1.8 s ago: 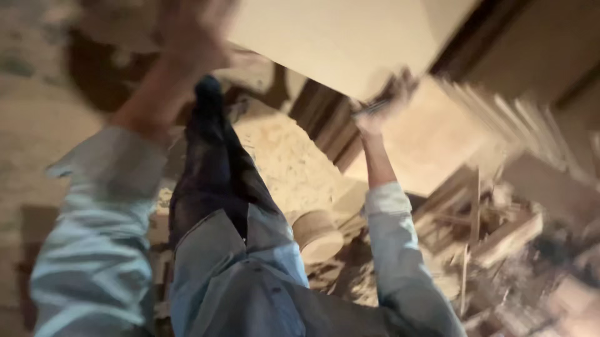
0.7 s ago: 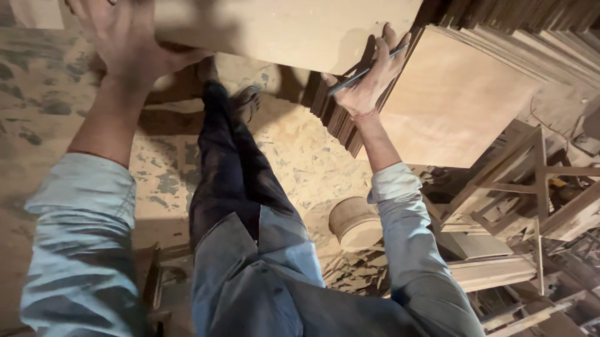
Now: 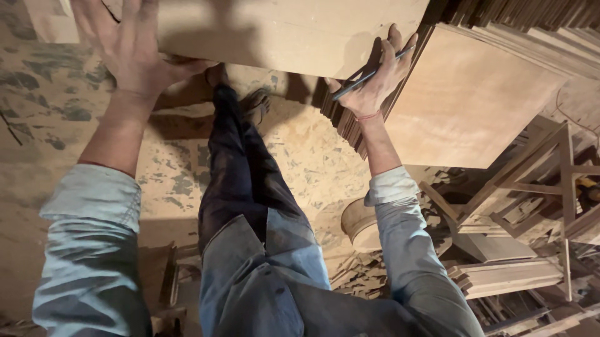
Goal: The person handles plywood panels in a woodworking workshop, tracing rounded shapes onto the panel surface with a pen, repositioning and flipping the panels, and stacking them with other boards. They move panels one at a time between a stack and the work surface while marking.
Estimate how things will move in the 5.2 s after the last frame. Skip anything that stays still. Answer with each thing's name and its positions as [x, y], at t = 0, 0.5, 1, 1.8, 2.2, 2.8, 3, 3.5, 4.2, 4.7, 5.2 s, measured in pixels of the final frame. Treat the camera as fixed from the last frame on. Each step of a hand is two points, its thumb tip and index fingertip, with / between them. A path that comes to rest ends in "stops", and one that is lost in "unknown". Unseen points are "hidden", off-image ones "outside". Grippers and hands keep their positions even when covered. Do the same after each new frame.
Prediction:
rounded pale wooden template: [272, 33] outside outside outside outside outside outside outside outside outside outside
black pen: [369, 75] [362, 69] [363, 65] [463, 15] outside outside outside outside outside outside outside
left hand: [200, 61]/outside [200, 60]/outside [260, 27]/outside [306, 16]/outside outside outside outside outside outside outside outside
right hand: [327, 73]/[385, 38] [325, 66]/[373, 41] [324, 61]/[372, 41] outside outside [252, 12]/[246, 3] [266, 9]/[253, 16] outside outside outside unknown

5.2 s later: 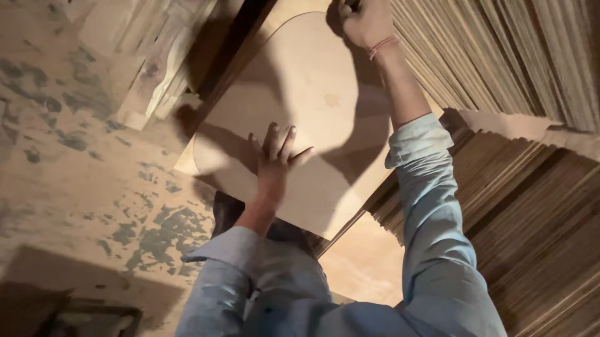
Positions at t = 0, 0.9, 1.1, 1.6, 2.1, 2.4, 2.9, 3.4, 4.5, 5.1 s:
rounded pale wooden template: [295, 122] [298, 116] [295, 113] [286, 113] [293, 105] [292, 103] [295, 104] [301, 113] [283, 127] [270, 135]
black pen: [340, 27] [395, 58] [402, 71] [420, 115] [393, 164] [371, 196] [334, 231] [294, 236] [310, 212] [300, 218]
left hand: [295, 160]/[312, 146] [280, 154]/[297, 144] [266, 156]/[291, 147] [253, 157]/[281, 143] [255, 167]/[283, 134] [240, 177]/[272, 131] [240, 181]/[268, 123] [232, 168]/[266, 111] [237, 172]/[267, 117] [195, 156]/[180, 131]

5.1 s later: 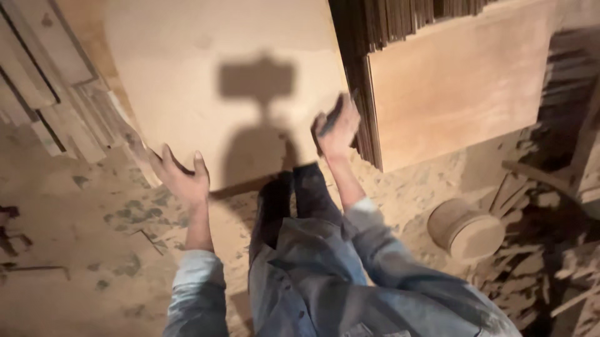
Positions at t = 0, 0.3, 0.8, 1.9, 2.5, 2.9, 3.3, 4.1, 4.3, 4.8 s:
rounded pale wooden template: [225, 80] [262, 142] [393, 161] [438, 121] stops
black pen: [331, 118] [370, 170] [457, 227] [339, 80] [367, 144] [332, 157] [260, 191] [93, 251] [154, 239] [288, 214]
square plywood sheet: [86, 28] [86, 28] [86, 28] [251, 44] [268, 82] [249, 130] [218, 197] [127, 211] [120, 201] [120, 201]
left hand: [197, 155]/[163, 148] [203, 209]/[199, 208] [324, 196]/[318, 193] [160, 135]/[129, 145] [226, 221]/[213, 223] [229, 257]/[233, 260] [221, 329]/[224, 316] [112, 292]/[119, 290] [163, 271]/[167, 272] [235, 223]/[233, 221]
right hand: [322, 114]/[345, 94] [359, 159]/[364, 166] [458, 208]/[453, 215] [321, 76]/[346, 56] [349, 135]/[352, 136] [313, 152]/[322, 156] [242, 194]/[251, 189] [65, 257]/[74, 237] [142, 230]/[147, 221] [293, 196]/[292, 190]

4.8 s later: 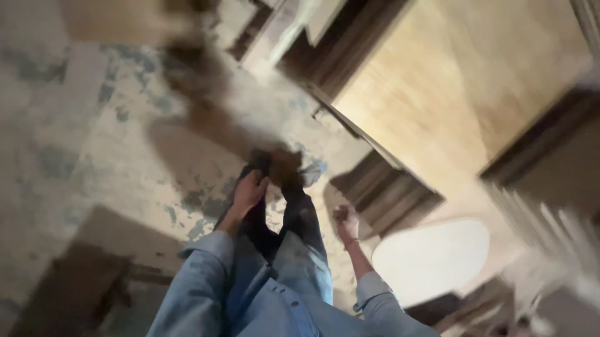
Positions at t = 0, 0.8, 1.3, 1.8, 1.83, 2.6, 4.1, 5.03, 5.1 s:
rounded pale wooden template: [431, 260] [426, 256] [398, 248] [376, 205] [374, 198] [414, 92] [365, 132] [387, 115] [394, 105]
black pen: [323, 214] [404, 299] [387, 313] [384, 295] [387, 291] [464, 187] [411, 217] [410, 209] [411, 207]
left hand: [273, 174]/[265, 169] [390, 255]/[393, 229] [359, 244]/[366, 226] [319, 236]/[309, 221] [315, 228]/[304, 213] [361, 90]/[355, 61] [315, 173]/[319, 123] [327, 167]/[335, 123] [326, 166]/[333, 121]
right hand: [335, 205]/[337, 199] [414, 289]/[409, 304] [397, 303]/[387, 305] [396, 284]/[386, 276] [399, 278]/[389, 271] [465, 169]/[461, 162] [382, 210]/[426, 201] [378, 202]/[426, 194] [379, 202]/[426, 193]

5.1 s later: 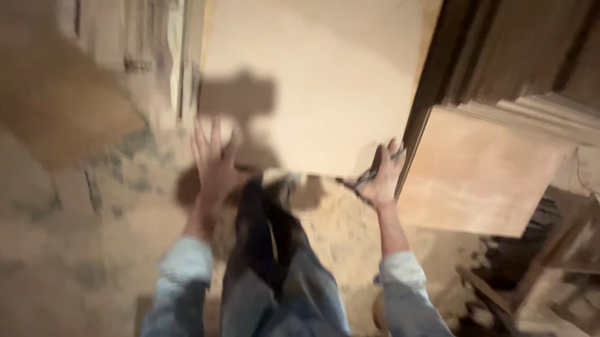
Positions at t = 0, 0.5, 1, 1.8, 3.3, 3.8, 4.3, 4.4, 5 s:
rounded pale wooden template: [309, 80] [302, 74] [303, 80] [296, 80] [303, 59] [310, 58] [311, 60] [301, 62] [313, 83]
black pen: [377, 168] [376, 167] [365, 179] [369, 177] [364, 177] [371, 170] [371, 168] [361, 172] [367, 178]
left hand: [263, 173]/[238, 129] [261, 166]/[237, 127] [253, 166]/[231, 128] [251, 163]/[235, 133] [245, 164]/[220, 133] [241, 160]/[217, 130] [241, 164]/[229, 132] [244, 164]/[232, 134] [257, 166]/[231, 139]
right hand: [342, 180]/[385, 146] [345, 176]/[385, 145] [338, 177]/[375, 153] [337, 177]/[374, 157] [344, 177]/[370, 154] [338, 179]/[369, 154] [339, 177]/[370, 155] [339, 179]/[361, 157] [333, 176]/[371, 154]

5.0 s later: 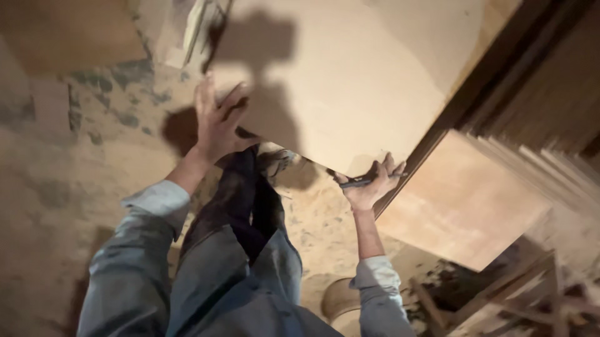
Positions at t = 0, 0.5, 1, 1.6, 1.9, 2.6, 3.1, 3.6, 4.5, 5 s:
rounded pale wooden template: [347, 70] [354, 54] [353, 57] [340, 38] [326, 37] [292, 46] [295, 46] [335, 29] [323, 44] [340, 43]
black pen: [367, 182] [372, 183] [374, 182] [405, 176] [279, 109] [238, 111] [235, 94] [210, 79] hidden hidden
left hand: [263, 137]/[245, 102] [271, 140]/[254, 105] [294, 149]/[268, 107] [317, 116]/[325, 68] [317, 86]/[305, 62] [270, 96]/[255, 74] [259, 109]/[251, 80] [329, 92]/[325, 48] [313, 92]/[326, 50] [293, 105]/[303, 75]
right hand: [335, 170]/[379, 160] [341, 173]/[389, 162] [344, 173]/[390, 162] [385, 158]/[404, 151] [250, 97]/[254, 81] [228, 111]/[226, 101] [221, 103]/[217, 101] [215, 88]/[205, 89] unknown

